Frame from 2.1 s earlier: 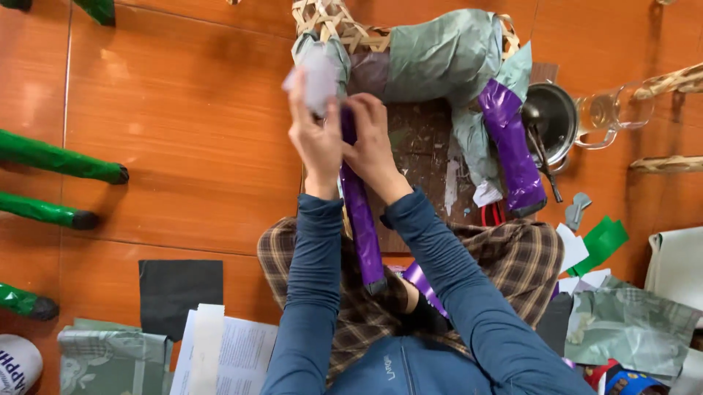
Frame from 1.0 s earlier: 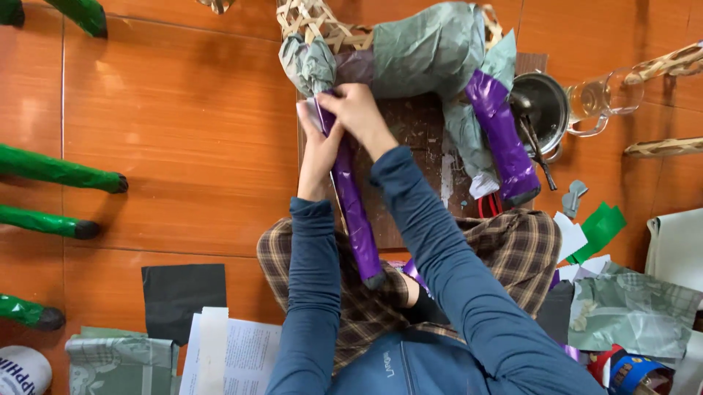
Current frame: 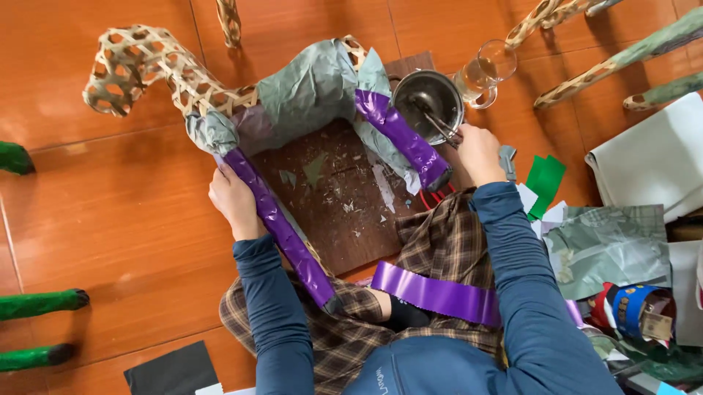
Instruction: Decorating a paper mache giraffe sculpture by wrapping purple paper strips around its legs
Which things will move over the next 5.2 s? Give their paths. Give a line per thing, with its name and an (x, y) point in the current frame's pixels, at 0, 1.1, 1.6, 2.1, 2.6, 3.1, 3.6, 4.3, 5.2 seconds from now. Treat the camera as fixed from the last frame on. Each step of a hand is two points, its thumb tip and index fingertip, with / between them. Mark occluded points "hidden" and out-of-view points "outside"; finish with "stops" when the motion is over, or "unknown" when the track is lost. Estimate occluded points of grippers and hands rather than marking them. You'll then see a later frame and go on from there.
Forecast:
paper mache giraffe sculpture: (283, 108) (261, 104) (248, 112) (255, 114) (249, 121) (249, 50) (215, 18) (238, 136) (262, 121)
small purple paper piece: (233, 161) (241, 140) (238, 141) (234, 145) (232, 143) hidden hidden hidden hidden
glue brush: (439, 124) (251, 175) (336, 123) (434, 124) (430, 140) stops
black paper sheet: hidden hidden hidden hidden hidden hidden hidden (522, 293) (503, 254)
left hand: (221, 159)/(236, 175) (199, 159)/(219, 134) (252, 144)/(220, 130) (235, 153)/(224, 125) (239, 140)/(236, 138) (228, 187)/(209, 186) (324, 256)/(279, 205) (261, 209)/(251, 197) (305, 235)/(300, 224)
right hand: (459, 139)/(455, 133) (304, 186)/(277, 178) (344, 141)/(332, 121) (445, 117)/(445, 110) (296, 269)/(294, 239) (293, 251)/(271, 215) (344, 233)/(340, 215) (489, 255)/(487, 256) (485, 264)/(489, 262)

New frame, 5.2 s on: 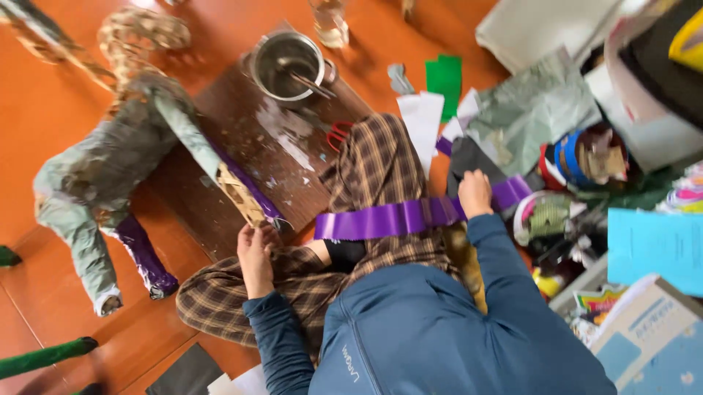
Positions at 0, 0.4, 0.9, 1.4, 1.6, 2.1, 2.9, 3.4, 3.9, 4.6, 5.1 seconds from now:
paper mache giraffe sculpture: (123, 148) (93, 164) (93, 172) (73, 194) stops
black paper sheet: (470, 162) (467, 156) (473, 166) (371, 222) (332, 212) (312, 214) (323, 211) (321, 199) (342, 185) (347, 213) (319, 187)
left hand: (257, 226)/(252, 219) (257, 222)/(256, 215) (265, 219)/(268, 217) (363, 235)/(349, 201) (311, 216)/(313, 213) (283, 229)/(289, 222) (279, 223)/(282, 220) (295, 221)/(298, 215) (337, 215)/(337, 220) (334, 223)/(338, 229) (247, 312)/(253, 309)
right hand: (462, 180)/(466, 176) (468, 169)/(469, 169) (498, 146)/(498, 147) (348, 211)/(339, 208) (349, 181)/(349, 158) (328, 196)/(334, 191) (345, 192)/(347, 195) (345, 182)/(349, 185) (379, 172)/(376, 170) (361, 199)/(338, 165) (321, 183)/(318, 177)

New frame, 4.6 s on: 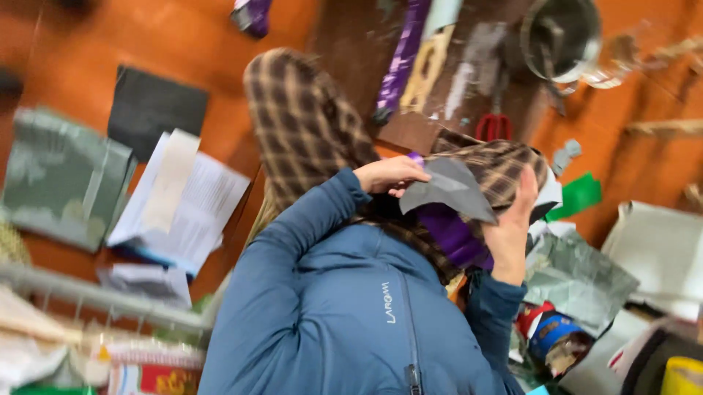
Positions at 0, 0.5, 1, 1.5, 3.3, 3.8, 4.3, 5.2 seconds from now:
black paper sheet: (448, 191) (454, 132) (407, 116) (448, 79) stops
printed booklet: (185, 203) (185, 203) (185, 203) (201, 191) (253, 177) (253, 177) (238, 157) (320, 202)
white paper strip: (170, 181) (170, 181) (170, 181) (159, 172) (125, 162) stops
left hand: (426, 180)/(418, 185) (297, 139)/(299, 141) (210, 180)/(199, 172) (188, 180)/(158, 168) unknown
right hand: (480, 204)/(522, 172) (448, 140)/(454, 135) (425, 118)/(438, 95) (467, 103)/(466, 80) (430, 129)/(425, 122) (429, 126)/(424, 119) (426, 127)/(420, 117) (361, 136)/(352, 127)

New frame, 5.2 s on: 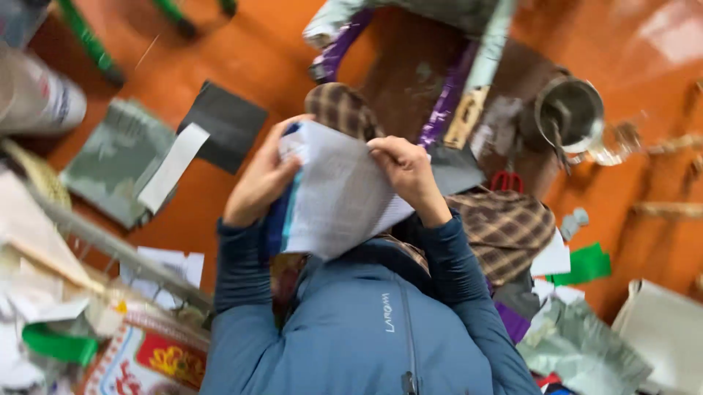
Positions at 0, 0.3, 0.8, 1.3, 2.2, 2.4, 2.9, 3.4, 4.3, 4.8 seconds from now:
printed booklet: (335, 189) (340, 171) (338, 182) (338, 178) (358, 171) (335, 133) (256, 188) (239, 198) (239, 209) (239, 209)
torn printed page: hidden hidden hidden hidden hidden (317, 214) (324, 218) (332, 191) (161, 126) (341, 173)
left hand: (306, 161)/(308, 120) (295, 149)/(280, 120) (290, 145)/(283, 133) (293, 137)/(292, 128) (302, 130)/(303, 133) (273, 153)/(276, 154) (182, 197)/(180, 203) (142, 216)/(121, 233) (157, 147)/(155, 145) (310, 179)/(315, 167)
right hand: (375, 156)/(371, 147) (409, 270)/(392, 246) (341, 219)/(329, 187) (318, 172)/(329, 139) (329, 196)/(337, 195) (327, 238)/(330, 232) (346, 228)/(345, 225) (350, 185)/(347, 179) (288, 215)/(276, 207) (368, 185)/(368, 169)

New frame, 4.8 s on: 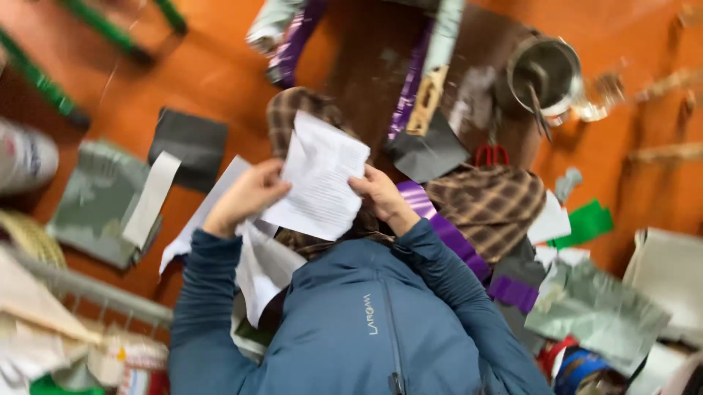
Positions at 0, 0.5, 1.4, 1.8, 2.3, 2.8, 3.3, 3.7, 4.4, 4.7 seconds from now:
torn printed page: (320, 176) (413, 168) (457, 136) (447, 140) (445, 149) (446, 149) (451, 139) (446, 131) (441, 127) (440, 125)
left hand: (287, 193)/(289, 178) (407, 148)/(397, 149) (443, 154)/(422, 133) (441, 139)/(423, 134) (449, 125)/(435, 110) (453, 126)/(441, 109) (454, 133)/(442, 112) (453, 131)/(439, 107) (450, 127)/(439, 105) (451, 125)/(447, 106)
right hand: (351, 179)/(350, 161) (430, 176)/(439, 162) (464, 132)/(470, 133) (451, 129)/(463, 112) (440, 121)/(445, 112) (466, 137)/(460, 125) (442, 141)/(451, 147) (444, 131)/(449, 137) (446, 132)/(448, 132) (457, 129)/(449, 124)

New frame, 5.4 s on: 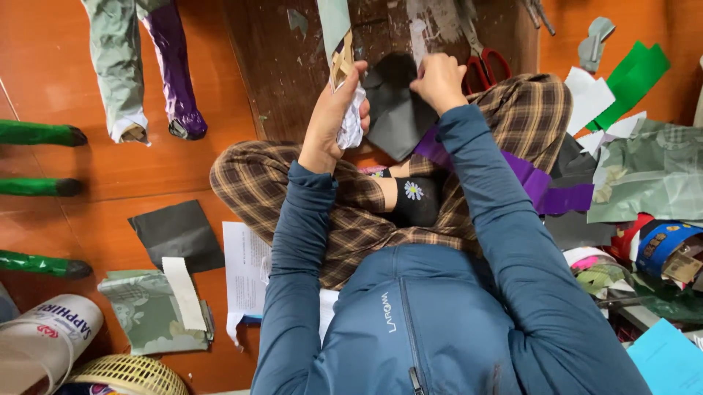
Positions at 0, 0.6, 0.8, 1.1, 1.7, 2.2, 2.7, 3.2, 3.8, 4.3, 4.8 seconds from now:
black paper sheet: (395, 106) (394, 131) (367, 168) (357, 169) (360, 165) (346, 156) (354, 138) (364, 137) (371, 132) (383, 129) (382, 123)
torn printed page: (351, 116) (358, 116) (362, 120) (362, 120) (362, 120) (353, 107) (344, 101) (350, 93) (371, 101) (364, 96) (359, 95)
left hand: (352, 72)/(365, 65) (337, 74)/(325, 55) (304, 91)/(269, 69) (312, 143)/(312, 130) (313, 145)/(331, 141) (348, 154)/(339, 135) (347, 117)/(311, 95) (364, 105)/(347, 70) (374, 109)/(336, 68) (374, 108)/(335, 67) (375, 114)/(338, 68)
right hand: (417, 85)/(425, 76) (419, 131)/(410, 98) (393, 140)/(388, 102) (376, 134)/(374, 96) (409, 153)/(420, 87) (358, 135)/(366, 134) (357, 121)/(365, 103) (367, 108)/(363, 83) (416, 139)/(413, 133) (376, 152)/(381, 155) (364, 116)/(375, 100)

